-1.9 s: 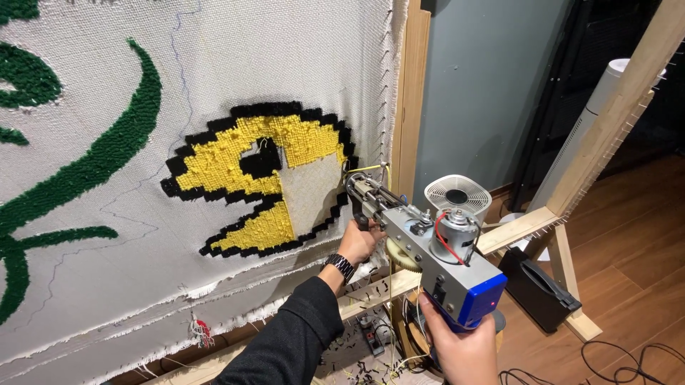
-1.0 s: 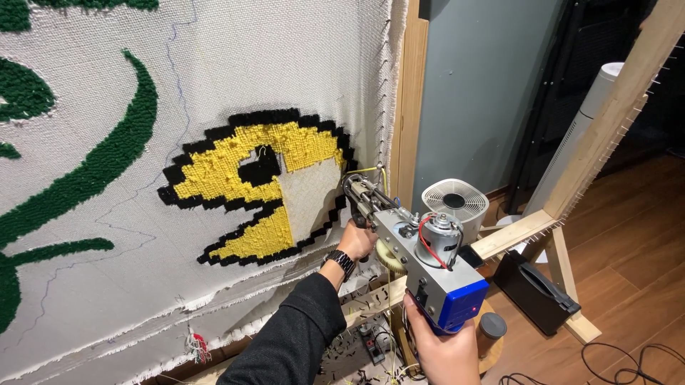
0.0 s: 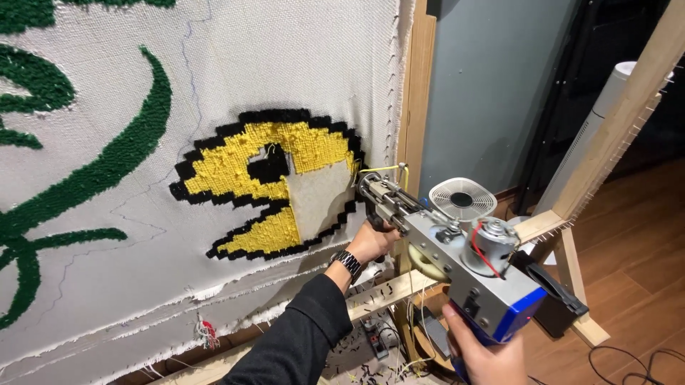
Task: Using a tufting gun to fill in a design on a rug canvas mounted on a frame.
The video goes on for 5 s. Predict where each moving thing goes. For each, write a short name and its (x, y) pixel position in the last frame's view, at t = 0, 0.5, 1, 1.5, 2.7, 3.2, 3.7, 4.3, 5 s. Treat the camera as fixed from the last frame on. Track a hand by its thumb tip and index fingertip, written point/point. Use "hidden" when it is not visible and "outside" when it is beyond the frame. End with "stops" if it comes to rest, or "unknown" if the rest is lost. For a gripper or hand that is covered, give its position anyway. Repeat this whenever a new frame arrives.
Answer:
silver and blue tufting gun: (455, 257) (480, 272) (455, 263) (439, 249) (439, 243) (473, 260) (477, 268) (453, 255) (428, 253)
yellow yarn strand: (398, 167) (416, 172) (397, 179) (385, 171) (389, 154) (408, 165) (410, 176) (390, 174) (383, 166)
left hand: (401, 232)/(386, 236) (420, 243)/(409, 246) (407, 249)/(391, 249) (395, 238)/(382, 237) (393, 225)/(383, 224) (418, 243)/(403, 236) (427, 255)/(419, 255) (406, 246)/(392, 243) (383, 230)/(380, 227)
right hand: (445, 315)/(455, 316) (472, 326)/(479, 325) (454, 322)/(464, 320) (437, 304)/(446, 303) (430, 296)/(450, 279) (466, 318)/(473, 319) (480, 330)/(488, 329) (456, 316)/(466, 305) (426, 303)/(448, 279)

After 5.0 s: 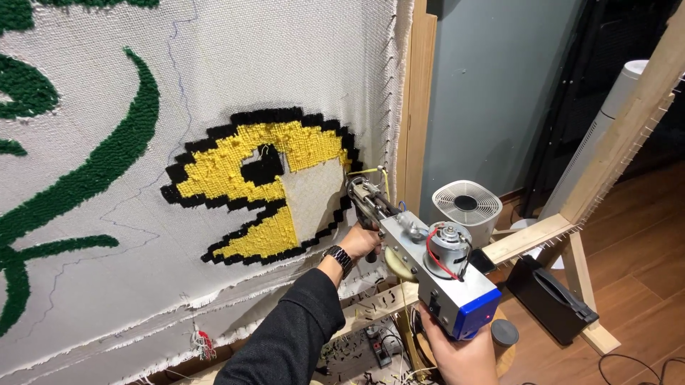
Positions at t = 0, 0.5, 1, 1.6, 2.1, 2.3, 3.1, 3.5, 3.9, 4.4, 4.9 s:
silver and blue tufting gun: (426, 260) (435, 258) (472, 270) (505, 283) (472, 281) (466, 278) (430, 256) (422, 256) (429, 252) (463, 271) (482, 280)
yellow yarn strand: (379, 170) (383, 165) (405, 173) (424, 170) (400, 191) (397, 190) (378, 175) (378, 171) (379, 161) (401, 175) (413, 180)
left hand: (381, 236)/(377, 233) (391, 234)/(384, 233) (414, 251)/(403, 246) (433, 263)/(432, 262) (418, 277)/(415, 275) (415, 267)/(415, 269) (388, 243)/(378, 236) (383, 238)/(377, 243) (388, 232)/(377, 236) (413, 256)/(407, 254) (426, 261)/(414, 259)
right hand: (421, 313)/(444, 287) (428, 310)/(461, 297) (470, 339)/(492, 319) (497, 350)/(513, 339) (472, 346)/(482, 343) (468, 342)/(477, 336) (426, 317)/(445, 296) (417, 314)/(437, 287) (418, 314)/(438, 292) (460, 332)/(472, 329) (483, 345)/(493, 339)

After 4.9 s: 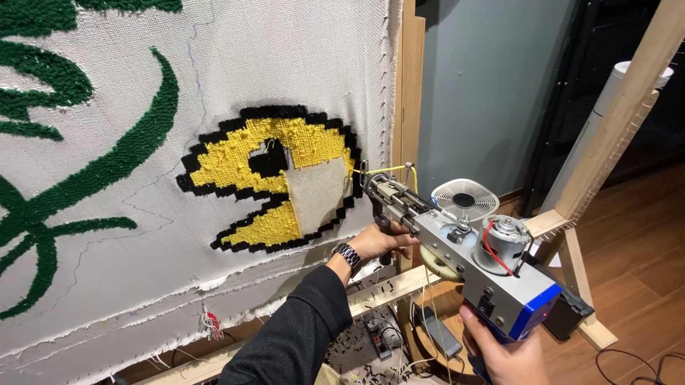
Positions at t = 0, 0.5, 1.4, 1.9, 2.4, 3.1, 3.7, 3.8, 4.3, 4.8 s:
silver and blue tufting gun: (467, 257) (478, 258) (439, 242) (409, 249) (407, 249) (415, 247) (452, 257) (460, 258) (482, 264) (478, 275)
yellow yarn strand: (405, 167) (407, 164) (382, 170) (372, 165) (371, 164) (376, 159) (398, 163) (405, 161) (413, 177) (389, 202)
left hand: (417, 242)/(407, 241) (419, 246)/(417, 245) (397, 247)/(398, 243) (377, 231)/(376, 235) (373, 231)/(371, 230) (376, 229)/(372, 229) (406, 235)/(403, 237) (410, 234)/(406, 233) (419, 255)/(409, 246) (413, 272)/(418, 271)
right hand: (464, 313)/(475, 308) (471, 313)/(478, 299) (436, 297)/(444, 298) (400, 295)/(418, 280) (397, 292)/(412, 277) (403, 289)/(419, 282) (447, 310)/(485, 290) (456, 313)/(487, 296) (489, 323)/(501, 302) (499, 335)/(500, 335)

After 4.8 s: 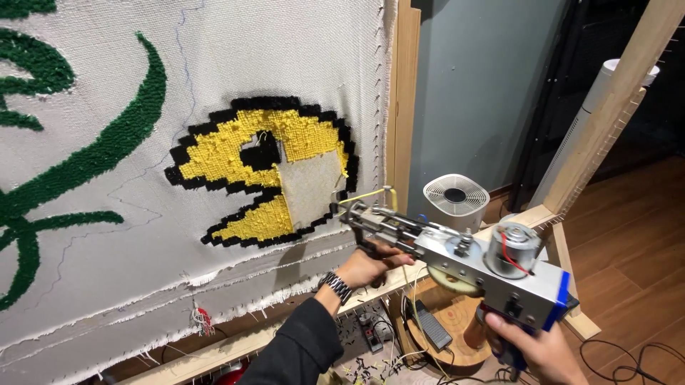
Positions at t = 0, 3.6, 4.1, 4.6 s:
silver and blue tufting gun: (469, 262) hidden hidden (330, 297)
yellow yarn strand: (382, 190) hidden hidden (305, 330)
right hand: (489, 319)/(490, 320) (314, 202)/(319, 168) (332, 201)/(335, 169) (362, 274)/(360, 271)

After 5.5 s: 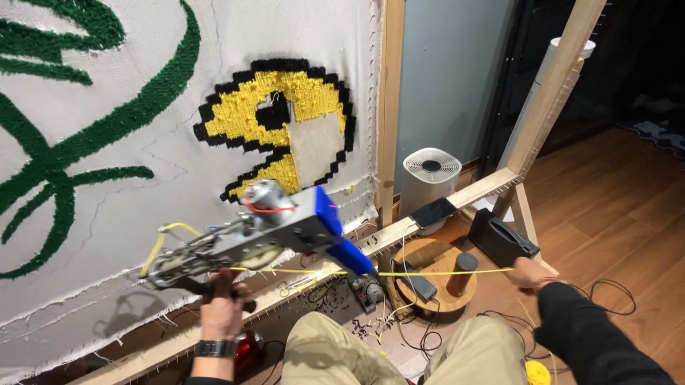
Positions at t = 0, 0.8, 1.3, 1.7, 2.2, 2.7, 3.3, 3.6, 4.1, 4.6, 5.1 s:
silver and blue tufting gun: (257, 237) (273, 255) (315, 249) (348, 233) (404, 229) (432, 229) (438, 221) (449, 218) (462, 192) (457, 187) (454, 190)
yellow yarn strand: (412, 274) (370, 114) (239, 220) (270, 202) (325, 191) (355, 181) (365, 172) (379, 171) (396, 136) (388, 134) (384, 140)
left hand: (225, 274)/(232, 274) (238, 278)/(239, 289) (270, 264)/(270, 277) (300, 250)/(303, 257) (345, 255)/(352, 250) (336, 232)/(329, 227) (327, 198)/(327, 193) (321, 203)/(325, 203) (398, 205)/(383, 186) (407, 197)/(396, 198) (401, 199)/(384, 198)
right hand: (509, 273)/(512, 280) (363, 84)/(348, 74) (379, 255)/(361, 247) (385, 272)/(387, 272) (427, 261)/(436, 275) (449, 266)/(455, 267) (453, 257)/(458, 258) (460, 255)/(465, 254) (468, 227)/(474, 229) (465, 224)/(468, 226) (461, 225)/(465, 226)

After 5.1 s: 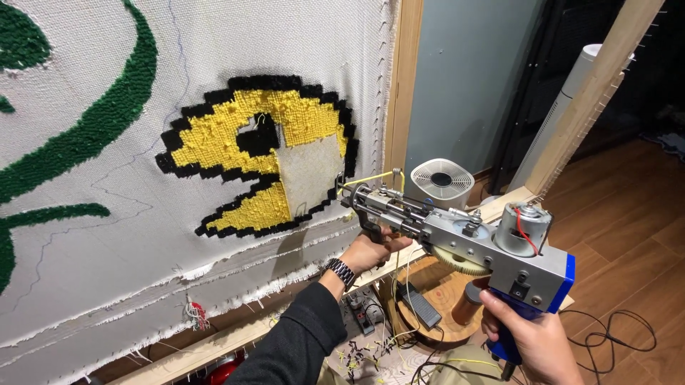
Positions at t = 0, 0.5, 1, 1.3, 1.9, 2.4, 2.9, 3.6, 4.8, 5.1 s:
silver and blue tufting gun: (473, 242) (461, 225) (455, 213) (450, 210) (435, 203) (422, 210) (422, 208) (460, 223) (487, 241) (483, 243)
yellow yarn strand: (391, 173) (391, 153) (395, 141) (391, 139) (382, 134) (379, 133) (380, 129) (401, 139) (424, 152) (421, 158)
left hand: (408, 242)/(388, 239) (403, 229)/(401, 224) (402, 213)/(401, 215) (398, 210)/(399, 211) (389, 202)/(387, 203) (382, 200)/(373, 197) (381, 194)/(373, 193) (405, 211)/(405, 215) (344, 150)/(342, 142) (342, 167)/(340, 167)
right hand: (482, 294)/(487, 295) (474, 284)/(477, 286) (461, 268)/(461, 269) (455, 262)/(457, 267) (436, 256)/(438, 263) (419, 258)/(438, 245) (415, 252)/(422, 252) (458, 272)/(463, 272) (479, 292)/(489, 291) (477, 297)/(485, 296)

